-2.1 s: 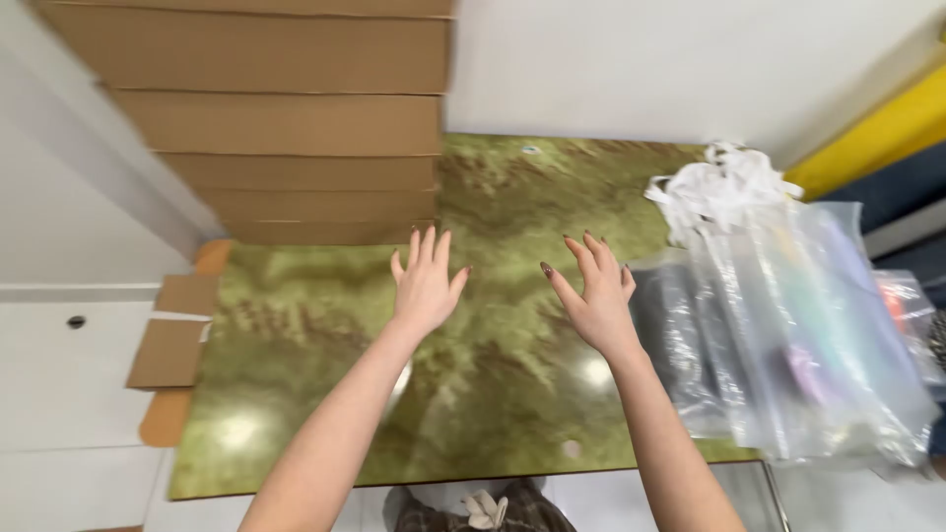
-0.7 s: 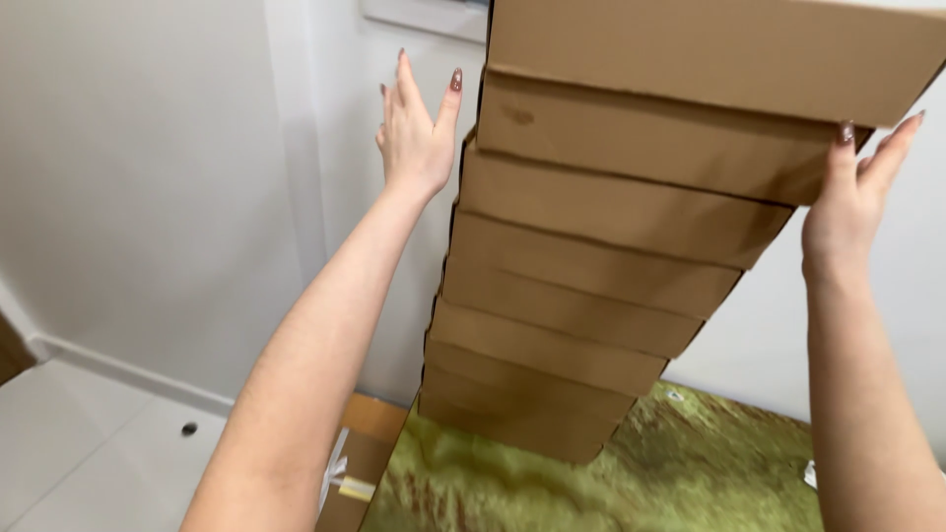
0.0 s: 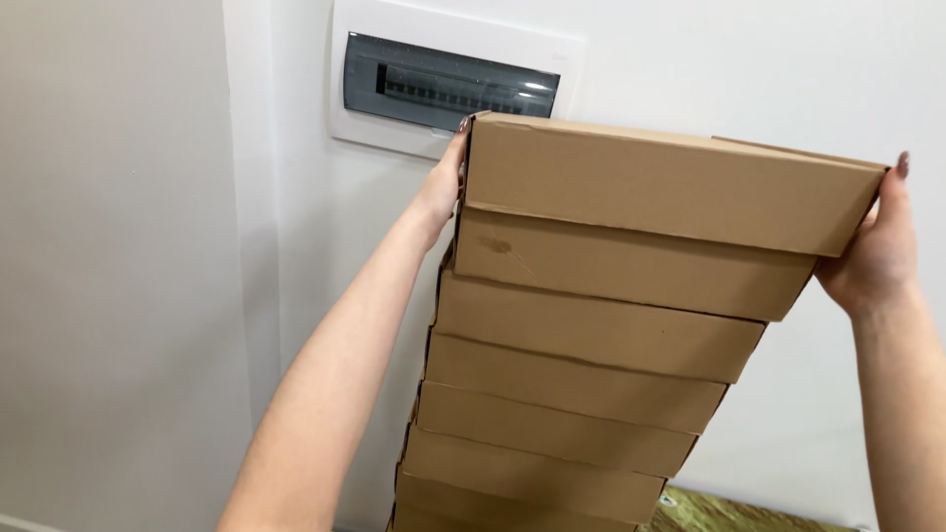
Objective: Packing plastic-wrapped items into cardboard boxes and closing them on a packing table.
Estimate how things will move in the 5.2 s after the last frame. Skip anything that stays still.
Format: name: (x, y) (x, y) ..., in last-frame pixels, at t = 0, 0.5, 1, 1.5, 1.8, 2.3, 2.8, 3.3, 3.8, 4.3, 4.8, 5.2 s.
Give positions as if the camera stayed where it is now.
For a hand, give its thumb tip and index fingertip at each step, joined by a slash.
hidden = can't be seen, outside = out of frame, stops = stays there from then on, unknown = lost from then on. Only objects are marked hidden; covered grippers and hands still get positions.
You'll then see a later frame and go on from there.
brown cardboard box with hinged lid: (668, 180) (680, 164) (742, 243) outside outside outside outside outside outside outside outside outside
left hand: (465, 126)/(500, 153) (454, 98)/(481, 113) (487, 258)/(489, 188) outside outside outside outside outside outside outside outside outside
right hand: (904, 157)/(807, 162) (934, 141)/(928, 137) outside outside outside outside outside outside outside outside outside outside

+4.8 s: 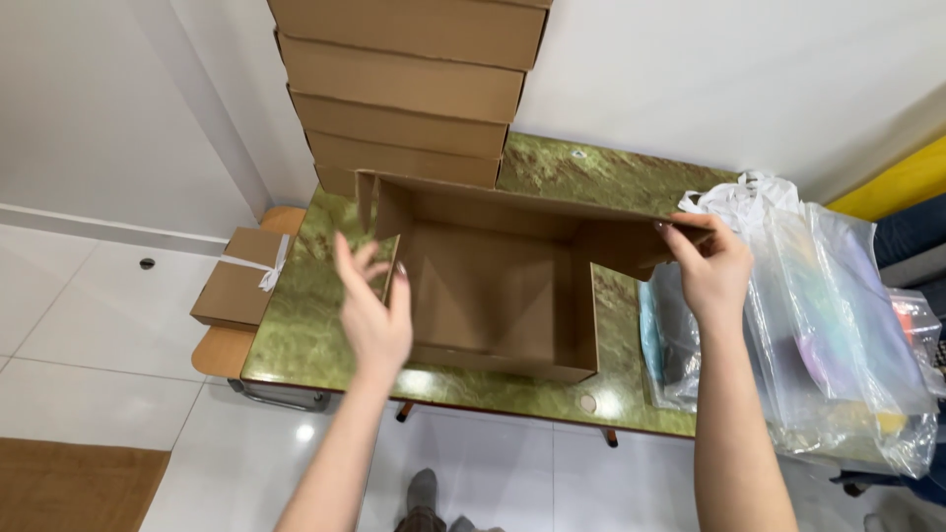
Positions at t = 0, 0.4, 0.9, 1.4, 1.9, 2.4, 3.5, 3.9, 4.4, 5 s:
brown cardboard box with hinged lid: (495, 281) (492, 251) (492, 242) (492, 245) (487, 250) (461, 239) stops
bunch of plastic-bagged pastel clothes: (843, 325) (843, 325) (843, 325) (843, 325) (843, 325) (843, 325) (868, 312) (855, 312) (868, 311) (869, 308)
left hand: (397, 269)/(334, 235) (445, 349)/(428, 359) (435, 360)/(421, 375) (434, 366)/(420, 382) (436, 352)/(425, 363) (530, 322)/(528, 329) (842, 232)/(799, 245) (808, 237)/(792, 244) (834, 225)/(825, 227) (835, 220)/(780, 205)
right hand: (666, 229)/(674, 212) (671, 135)/(698, 165) (611, 78)/(680, 55) (610, 83)/(679, 50) (616, 119)/(683, 93) (679, 299)/(722, 281) (921, 408)/(905, 411) (904, 399)/(891, 401) (934, 392)/(935, 393) (939, 382)/(922, 384)

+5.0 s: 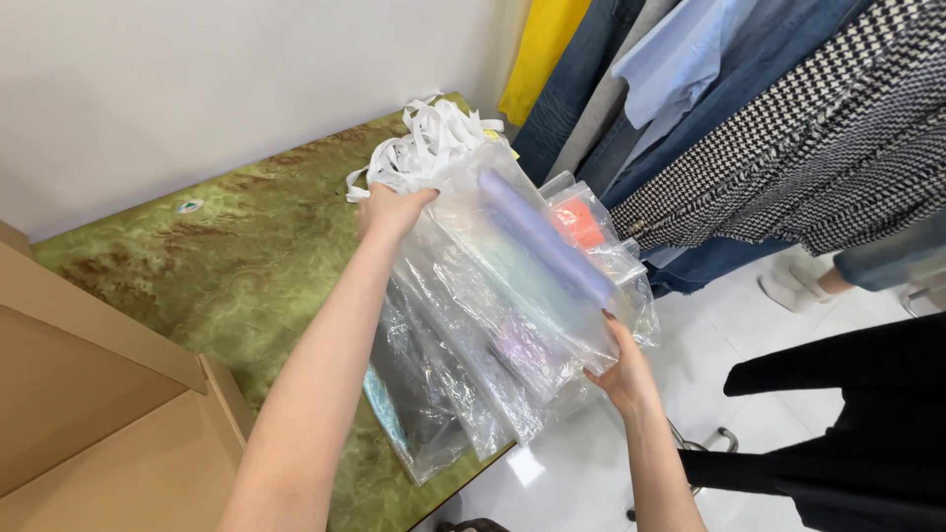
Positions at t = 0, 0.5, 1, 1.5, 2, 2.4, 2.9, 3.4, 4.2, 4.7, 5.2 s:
bunch of plastic-bagged pastel clothes: (525, 266) (519, 269) (518, 271) (520, 272) (523, 275) (530, 270) (521, 280) (355, 420) outside outside outside
left hand: (436, 194)/(388, 193) (420, 168)/(387, 187) (444, 163)/(415, 184) (478, 204)/(432, 182) (457, 210)/(452, 204) (484, 208)/(471, 203) (444, 225)/(436, 221) (206, 467)/(171, 498) outside outside outside
right hand: (607, 317)/(604, 307) (601, 320)/(597, 311) (593, 328)/(580, 320) (587, 326)/(582, 320) (592, 337)/(588, 328) (593, 340)/(588, 330) (600, 357)/(606, 349) (486, 411)/(480, 385) outside/(137, 518) outside outside/(80, 472)

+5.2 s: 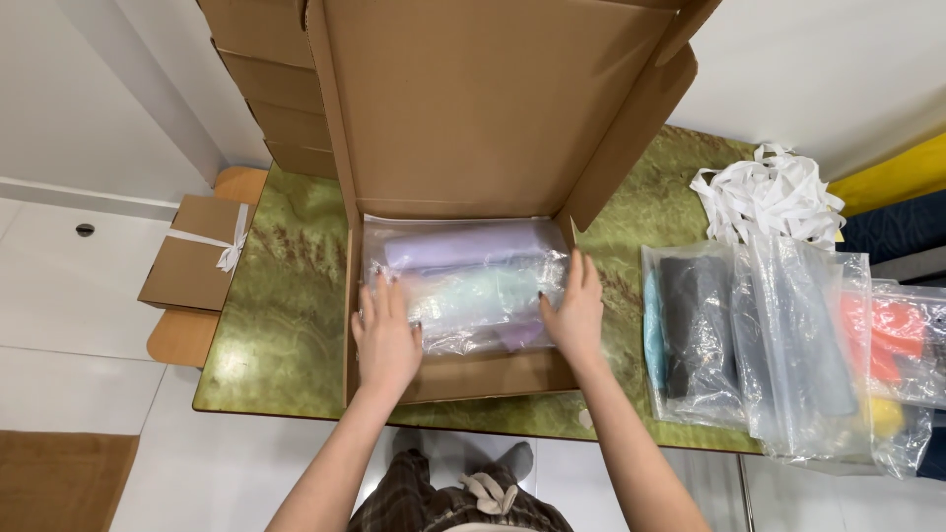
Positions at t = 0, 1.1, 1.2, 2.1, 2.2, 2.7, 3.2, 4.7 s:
brown cardboard box with hinged lid: (466, 214) (474, 215) (472, 217) (485, 299) (485, 308) (480, 322) (477, 335) (488, 335)
left hand: (412, 328)/(395, 282) (341, 104)/(327, 126) (340, 112)/(329, 133) (355, 352)/(332, 276) (355, 386)/(317, 303) (327, 457)/(340, 389) (319, 469)/(324, 409) (386, 378)/(344, 330)
right hand: (543, 297)/(577, 249) (627, 147)/(626, 171) (629, 155)/(627, 181) (615, 348)/(640, 316) (620, 364)/(652, 320) (601, 437)/(627, 365) (609, 468)/(618, 400) (613, 364)/(630, 338)

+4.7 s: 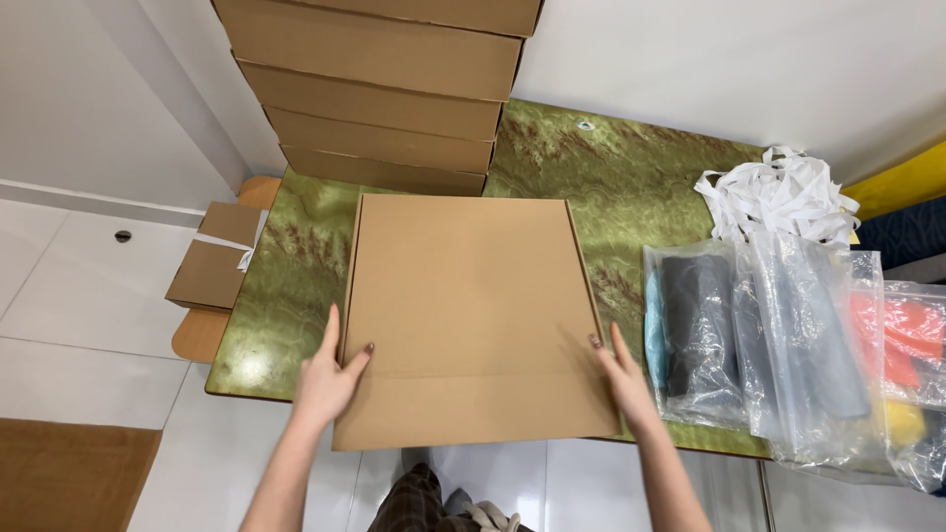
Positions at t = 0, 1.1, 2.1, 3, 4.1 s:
brown cardboard box with hinged lid: (473, 313) (539, 230) (536, 225) (514, 210) (520, 310)
left hand: (373, 349)/(337, 305) (376, 196)/(365, 182) (395, 173)/(361, 139) (495, 156)/(486, 123) (393, 281)/(384, 245)
right hand: (592, 342)/(613, 321) (719, 229)/(699, 257) (714, 199)/(699, 195) (517, 150)/(533, 124) (629, 311)/(744, 268)

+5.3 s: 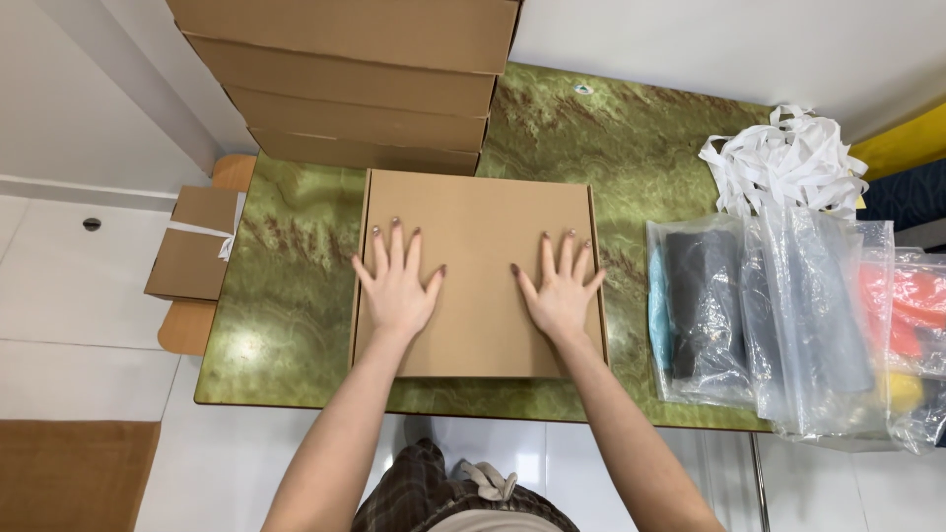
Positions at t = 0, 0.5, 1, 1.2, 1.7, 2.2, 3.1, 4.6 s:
brown cardboard box with hinged lid: (477, 273) (475, 274) (470, 275) (471, 276) (502, 302) (569, 287) (596, 194) (593, 98)
left hand: (443, 269)/(419, 232) (400, 291)/(368, 251) (387, 288)/(345, 257) (386, 289)/(352, 267) (417, 316)/(385, 288) (475, 286)/(444, 259) (545, 234)/(511, 189) (570, 184)/(570, 136)
right hand: (514, 270)/(544, 237) (548, 282)/(584, 255) (564, 278)/(603, 269) (563, 282)/(583, 299) (599, 316)/(602, 337) (670, 309)/(678, 339) (651, 237)/(695, 224) (600, 160)/(626, 135)

